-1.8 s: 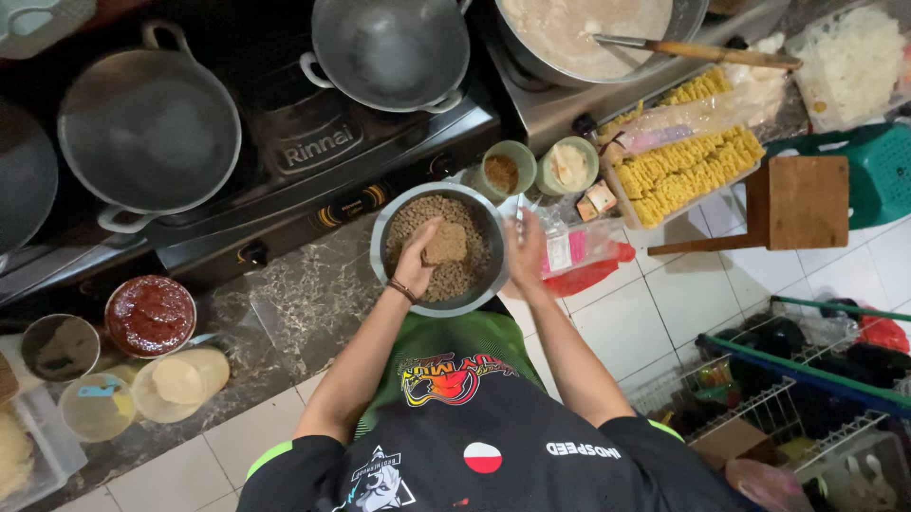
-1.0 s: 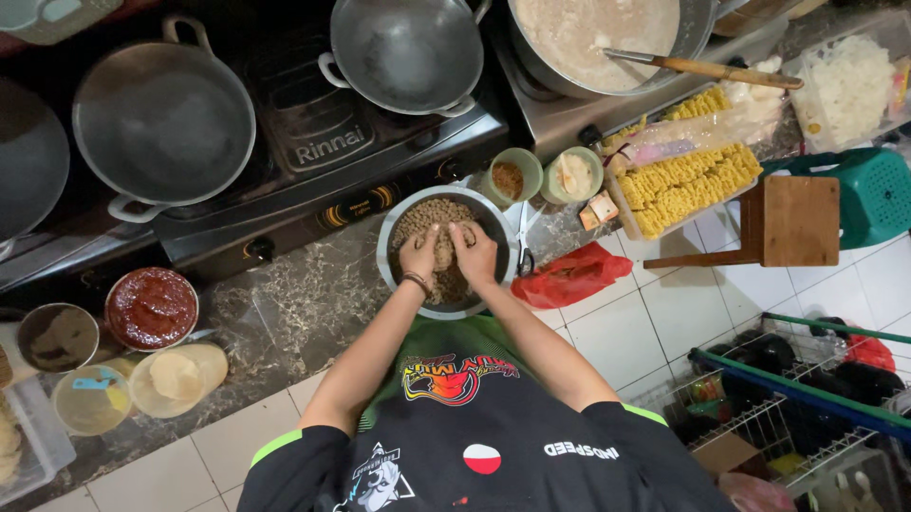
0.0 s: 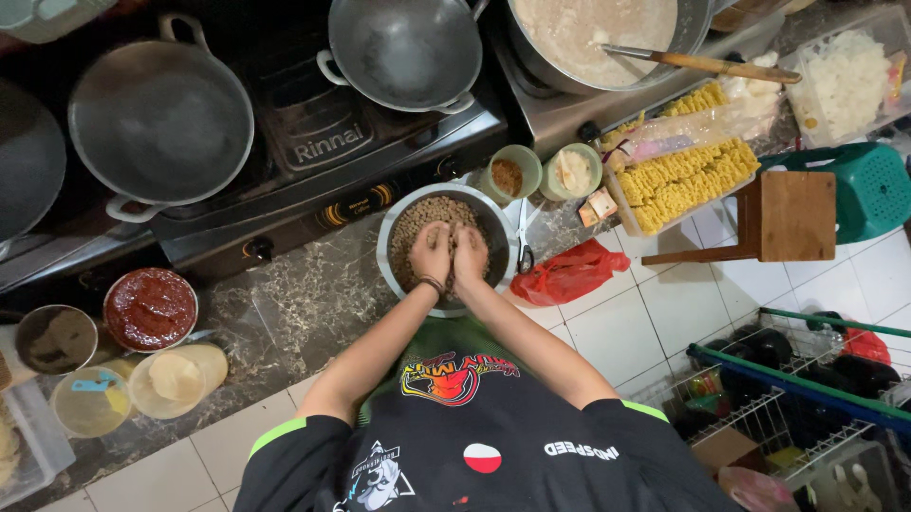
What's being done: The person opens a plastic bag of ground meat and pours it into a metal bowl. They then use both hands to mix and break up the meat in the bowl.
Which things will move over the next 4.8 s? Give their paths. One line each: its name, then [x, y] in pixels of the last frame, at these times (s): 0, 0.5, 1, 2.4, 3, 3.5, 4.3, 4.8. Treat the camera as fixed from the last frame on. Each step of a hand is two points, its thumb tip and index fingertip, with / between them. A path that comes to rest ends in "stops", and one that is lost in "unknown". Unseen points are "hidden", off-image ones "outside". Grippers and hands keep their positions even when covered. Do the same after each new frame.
block of brown ground meat: [451, 247] [452, 243] [449, 238] [445, 251] [440, 258] [450, 269] stops
left hand: [446, 227]/[442, 225] [448, 228]/[447, 222] [440, 228]/[444, 219] [438, 234]/[444, 220] [439, 237]/[433, 215] [447, 292]/[444, 290] [440, 290]/[444, 291] [445, 235]/[441, 227]
right hand: [461, 228]/[457, 231] [460, 229]/[451, 231] [458, 232]/[447, 231] [455, 241]/[444, 231] [442, 239]/[439, 233] [460, 272]/[449, 244] [472, 260]/[473, 255] [443, 246]/[434, 241]

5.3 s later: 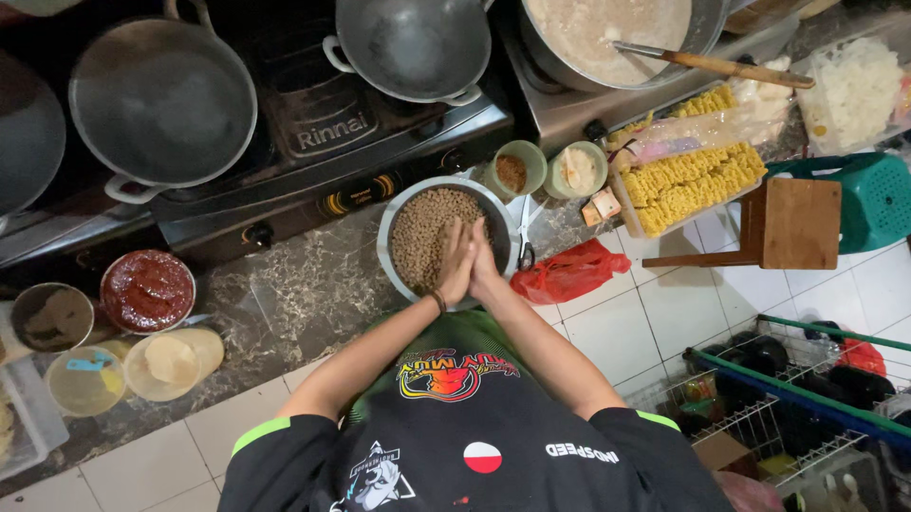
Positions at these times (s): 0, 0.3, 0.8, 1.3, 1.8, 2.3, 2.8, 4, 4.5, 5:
block of brown ground meat: [468, 256] [469, 256] [469, 253] [465, 257] [470, 263] [455, 276] [448, 272] [452, 269] stops
left hand: [469, 245]/[465, 222] [471, 245]/[465, 223] [469, 237]/[461, 219] [462, 236]/[457, 218] [472, 264]/[477, 246] [456, 253]/[457, 246] [443, 241]/[446, 240] [438, 244]/[442, 241] [440, 271]/[443, 252] [437, 259]/[436, 247]
right hand: [482, 225]/[457, 221] [483, 223]/[456, 220] [482, 224]/[459, 221] [478, 230]/[451, 227] [507, 214]/[475, 211] [491, 214]/[451, 219] [445, 254]/[447, 241] [460, 246]/[458, 239] [471, 250]/[469, 229] [476, 255]/[469, 249]

